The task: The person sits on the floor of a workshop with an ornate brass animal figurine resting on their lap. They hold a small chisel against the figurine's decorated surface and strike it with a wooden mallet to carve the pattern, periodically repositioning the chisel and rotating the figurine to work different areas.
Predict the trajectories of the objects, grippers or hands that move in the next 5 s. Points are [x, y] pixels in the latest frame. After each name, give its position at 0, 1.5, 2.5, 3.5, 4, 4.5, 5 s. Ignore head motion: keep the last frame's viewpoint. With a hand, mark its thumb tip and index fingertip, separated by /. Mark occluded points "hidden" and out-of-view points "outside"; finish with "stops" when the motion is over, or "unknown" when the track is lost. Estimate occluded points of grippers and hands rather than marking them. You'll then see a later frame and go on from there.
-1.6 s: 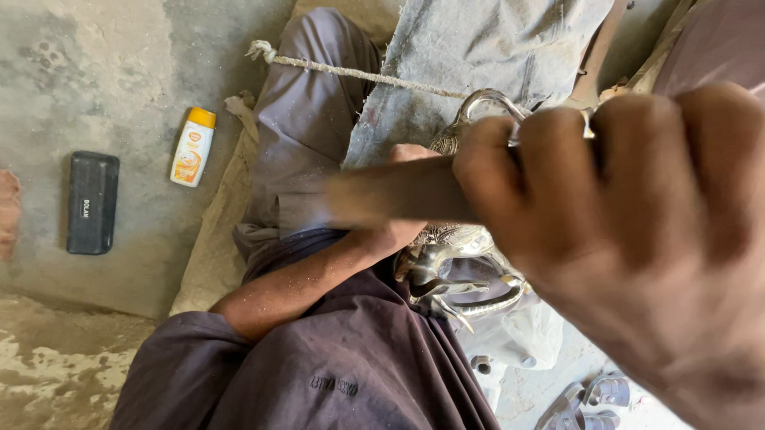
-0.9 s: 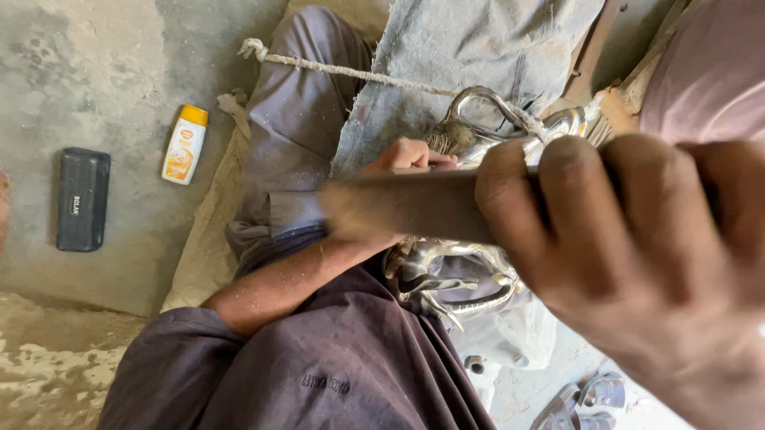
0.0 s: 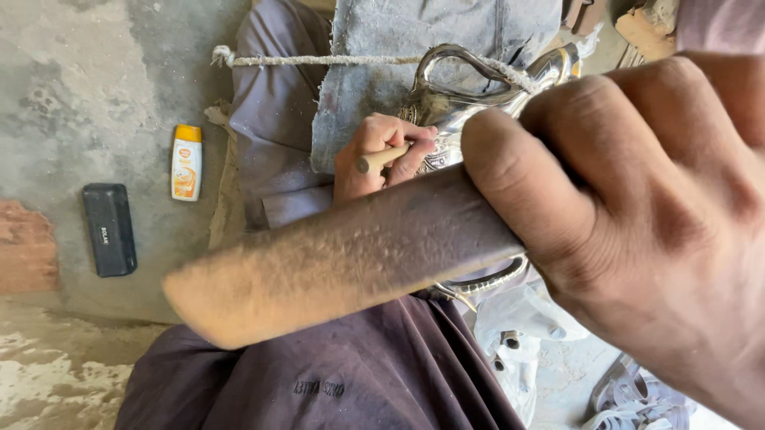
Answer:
wooden mallet: [406, 239] [481, 162] [447, 200] [522, 134] [528, 110] [560, 78] [579, 25]
small metal chisel: [385, 156] hidden hidden hidden hidden hidden [471, 91]
left hand: [433, 138]/[406, 151] [439, 148]/[427, 139] [442, 143]/[437, 125] [440, 162]/[446, 134] [460, 155]/[452, 155] [483, 145]/[465, 136] [486, 112]/[477, 71]
right hand: [510, 150]/[492, 96] [555, 160]/[564, 125] [552, 166]/[581, 122] [583, 148]/[616, 109] [618, 136]/[643, 113] [638, 122]/[657, 73] [679, 29]/outside

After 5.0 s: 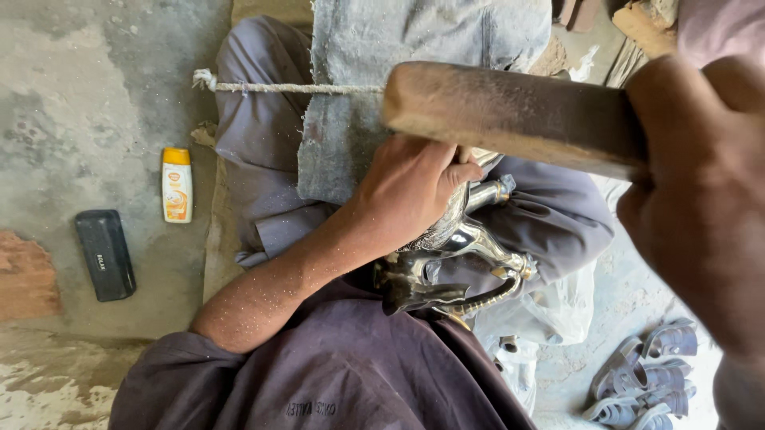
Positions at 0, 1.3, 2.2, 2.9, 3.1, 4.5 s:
wooden mallet: [550, 122] [531, 225] [537, 285] hidden hidden hidden
small metal chisel: [463, 155] [402, 75] [359, 153] [471, 306] [520, 248] [529, 239]
ornate brass animal figurine: [457, 209] [439, 181] [406, 221] [416, 212] [415, 213] [408, 214]
left hand: [476, 174]/[467, 139] [409, 106]/[409, 68] [371, 173]/[371, 135] [437, 344]/[422, 308] [430, 350]/[418, 301] [421, 350]/[420, 321]
right hand: [631, 132]/[631, 107] [494, 257]/[521, 242] [511, 277]/[518, 275] [464, 303]/[438, 261] [509, 243]/[484, 213] [511, 219]/[521, 220]

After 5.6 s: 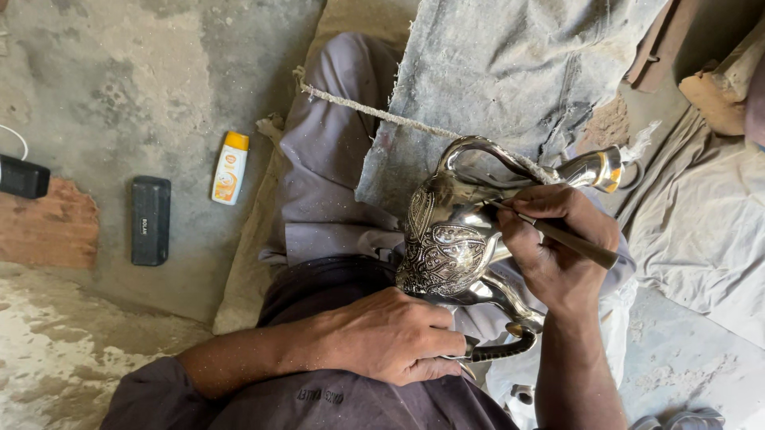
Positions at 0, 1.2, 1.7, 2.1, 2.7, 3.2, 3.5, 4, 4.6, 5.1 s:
small metal chisel: [556, 234] [555, 261] [572, 243] [564, 233] [566, 236] [575, 247] [582, 258] [580, 265] [579, 257] [585, 266]
right hand: [507, 214]/[525, 211] [509, 233]/[521, 242] [534, 226]/[548, 220] [509, 217]/[531, 212] [516, 217]/[531, 215] [517, 227]/[535, 232] [531, 230]/[544, 241] [531, 234]/[546, 243] [536, 221]/[548, 226] [543, 226]/[552, 238]

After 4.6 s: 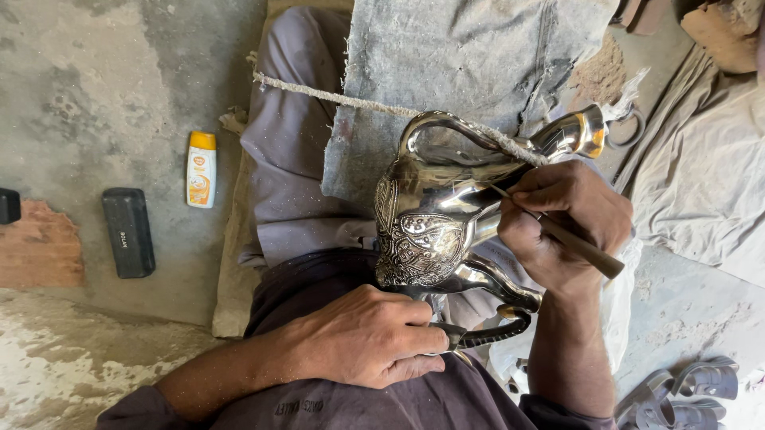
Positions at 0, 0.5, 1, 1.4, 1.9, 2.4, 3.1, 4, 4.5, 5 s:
small metal chisel: [562, 234] [568, 244] [510, 248] [512, 252] [496, 268] [471, 273] [460, 278] [477, 246] [471, 248] [468, 258]
ornate brass animal figurine: [433, 222] [434, 223] [432, 223] [431, 222] [427, 222] [422, 220] [420, 215] stops
right hand: [513, 198]/[526, 202] [520, 204]/[531, 215] [478, 214]/[488, 216] [479, 211]/[490, 219] [461, 219]/[479, 233] [434, 229]/[453, 239] [425, 237]/[438, 241] [444, 197]/[463, 214] [441, 201]/[455, 214] [420, 225]/[441, 230]

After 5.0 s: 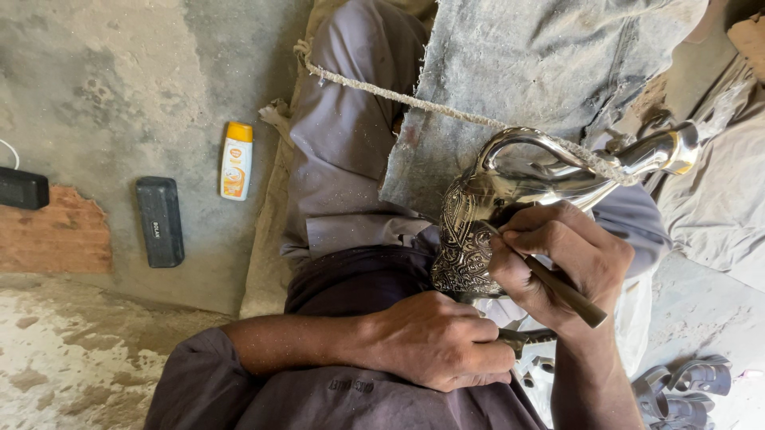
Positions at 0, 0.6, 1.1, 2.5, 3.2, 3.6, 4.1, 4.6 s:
small metal chisel: [547, 276] [665, 272] [620, 270] [665, 237] [631, 221] [631, 209] [639, 216] [642, 219]
ornate brass animal figurine: [476, 223] [500, 232] [497, 233] [503, 224] stops
left hand: [504, 384]/[489, 361] [500, 383]/[471, 359] [496, 373]/[463, 349] [507, 373]/[476, 349] [507, 372]/[483, 347] stops
right hand: [497, 240]/[518, 246] [643, 244]/[640, 243] [588, 242]/[596, 234] [618, 206]/[629, 207] [573, 211]/[579, 201] [563, 204]/[574, 191] [573, 204]/[584, 204] [579, 214]/[586, 216]

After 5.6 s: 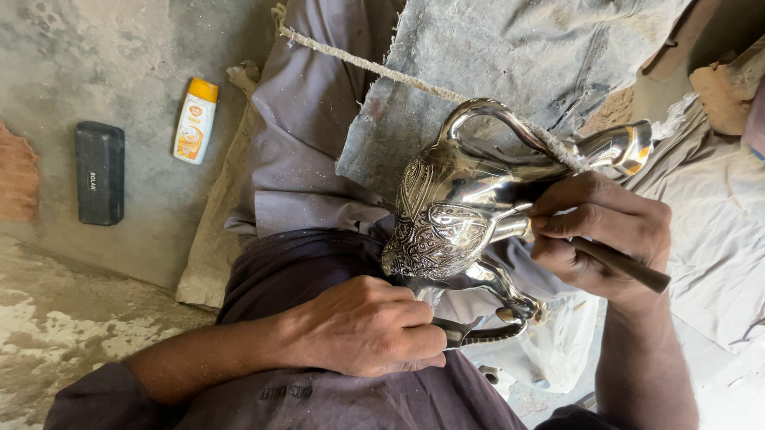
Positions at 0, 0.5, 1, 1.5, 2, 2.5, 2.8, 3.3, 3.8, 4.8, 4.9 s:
small metal chisel: [598, 252] [598, 223] [601, 241] [588, 267] [589, 261] [592, 232] [601, 239] [598, 256] [580, 222] [590, 228] [591, 230]
right hand: [533, 225]/[547, 233] [544, 197]/[558, 192] [560, 199]/[563, 211] [552, 209]/[553, 225] [549, 216]/[545, 232] [536, 198]/[554, 194] [543, 207]/[559, 206] [551, 209]/[552, 224] [520, 201]/[542, 194] [528, 208]/[542, 209] [529, 208]/[543, 210]

